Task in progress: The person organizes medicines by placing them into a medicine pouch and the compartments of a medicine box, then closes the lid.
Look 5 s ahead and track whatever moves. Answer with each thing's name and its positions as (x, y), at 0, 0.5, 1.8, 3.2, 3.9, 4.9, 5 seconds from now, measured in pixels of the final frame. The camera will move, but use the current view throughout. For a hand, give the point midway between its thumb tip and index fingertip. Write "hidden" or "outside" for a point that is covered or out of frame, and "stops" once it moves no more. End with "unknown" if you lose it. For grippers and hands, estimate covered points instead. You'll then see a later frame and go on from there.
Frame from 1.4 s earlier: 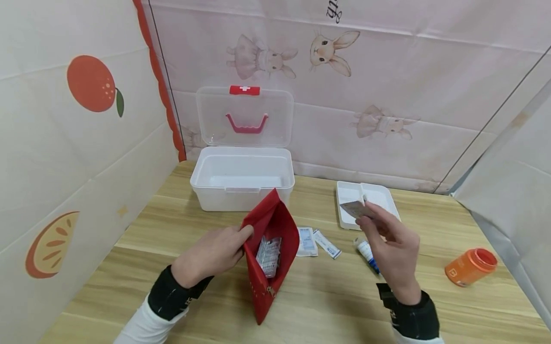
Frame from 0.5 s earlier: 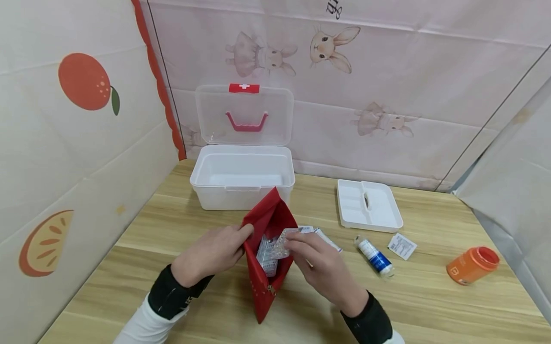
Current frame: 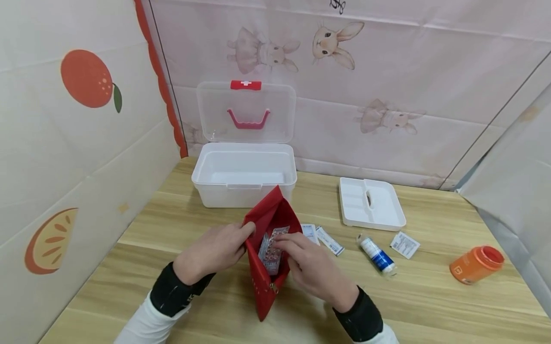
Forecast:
orange medicine bottle: (476, 265) (476, 265) (476, 265) (476, 265) (464, 271) (448, 230) (446, 230)
right hand: (274, 252) (271, 253) (388, 202) (487, 240) (473, 247) (468, 221) (467, 218)

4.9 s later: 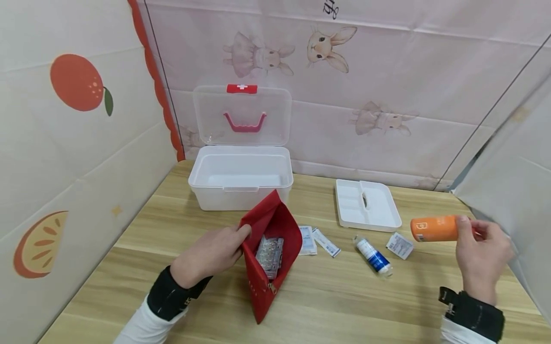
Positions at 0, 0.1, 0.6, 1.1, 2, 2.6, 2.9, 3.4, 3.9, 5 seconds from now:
orange medicine bottle: (439, 228) (437, 228) (422, 214) (378, 204) (293, 234) (277, 255) (278, 253) (271, 249) stops
left hand: (244, 245) (244, 245) (243, 245) (243, 245) (243, 244) (244, 245) (244, 245) (243, 246) (243, 246) (254, 257)
right hand: (461, 220) (460, 218) (440, 206) (398, 202) (305, 231) (277, 243) (279, 235) (283, 245) (278, 266) (262, 280)

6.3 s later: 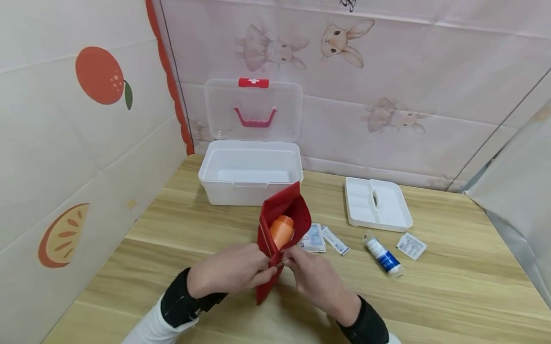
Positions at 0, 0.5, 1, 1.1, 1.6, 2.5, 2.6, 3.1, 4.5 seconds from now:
left hand: (266, 276) (262, 282) (254, 283) (258, 283) (256, 275) (243, 268) (242, 267) (253, 255) (251, 242)
right hand: (279, 262) (283, 256) (291, 249) (289, 250) (290, 246) (303, 229) (303, 228) (297, 223) (313, 210)

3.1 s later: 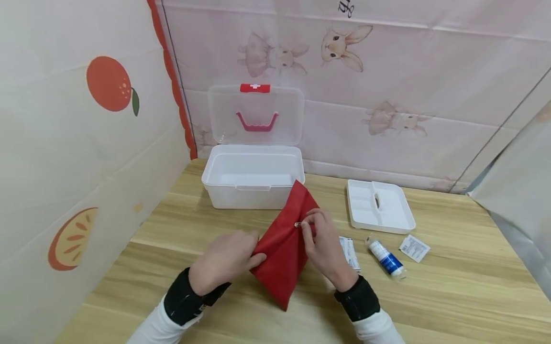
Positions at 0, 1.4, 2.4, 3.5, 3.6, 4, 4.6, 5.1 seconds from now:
red zippered medicine pouch: (287, 245) (283, 239) (286, 236) (292, 252) (294, 252) (303, 251) (313, 254) (309, 284)
left hand: (255, 256) (253, 244) (251, 242) (265, 256) (267, 257) (284, 272) (309, 304) (279, 228)
right hand: (299, 224) (315, 212) (331, 207) (340, 204) (341, 202) (321, 225) (325, 232) (323, 271)

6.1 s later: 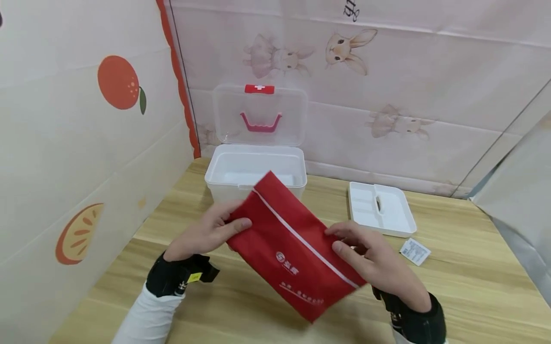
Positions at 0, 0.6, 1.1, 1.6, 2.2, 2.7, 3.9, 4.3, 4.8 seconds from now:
red zippered medicine pouch: (294, 248) (241, 166) (247, 138) (255, 150) (258, 159) (255, 168) (258, 174) stops
left hand: (252, 219) (193, 155) (208, 133) (222, 140) (230, 150) (223, 157) (236, 171) (238, 172) (238, 168)
right hand: (324, 240) (320, 246) (311, 261) (309, 262) (307, 264) (305, 265) stops

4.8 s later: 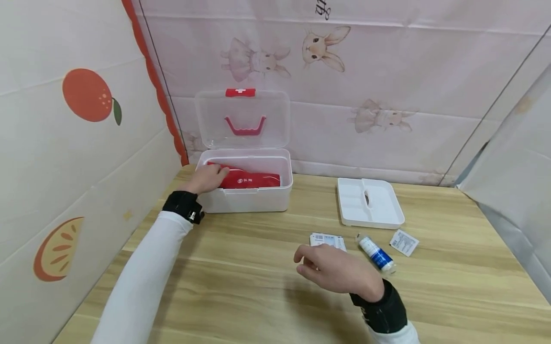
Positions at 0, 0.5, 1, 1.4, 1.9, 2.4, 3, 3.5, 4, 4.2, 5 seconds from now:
white compartment tray: (369, 203) (369, 203) (369, 203) (369, 203) (367, 201) (363, 199) (354, 194) (320, 240) (286, 262) (282, 265) (266, 264)
left hand: (223, 173) (219, 168) (300, 214) (326, 210) (342, 211) (334, 217) (322, 191) (288, 230) (257, 252) (252, 256) (239, 256)
right hand: (292, 267) (320, 239) (347, 226) (374, 216) (388, 219) (390, 217) (390, 210) (356, 240) (319, 275) (314, 280) (298, 281)

